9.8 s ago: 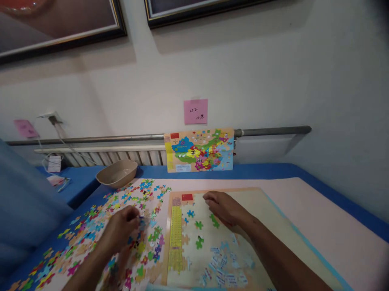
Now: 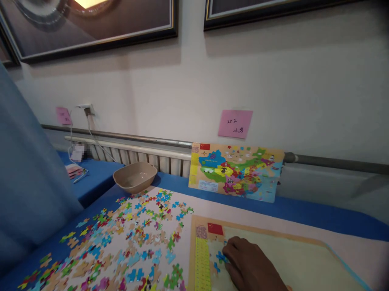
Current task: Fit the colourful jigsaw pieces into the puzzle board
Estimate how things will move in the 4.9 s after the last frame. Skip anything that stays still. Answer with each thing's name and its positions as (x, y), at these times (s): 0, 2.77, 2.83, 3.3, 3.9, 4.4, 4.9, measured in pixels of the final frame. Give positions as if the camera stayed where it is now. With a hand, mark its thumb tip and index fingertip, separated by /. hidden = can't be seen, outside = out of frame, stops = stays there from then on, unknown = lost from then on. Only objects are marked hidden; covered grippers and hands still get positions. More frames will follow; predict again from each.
green and white jigsaw piece: hidden hidden hidden (180, 192) (192, 199) (191, 201) (195, 205)

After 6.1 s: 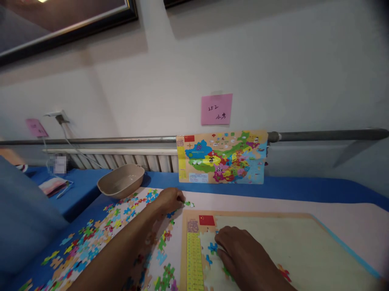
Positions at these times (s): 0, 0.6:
left hand: (185, 202)/(181, 200) (150, 210)/(150, 218)

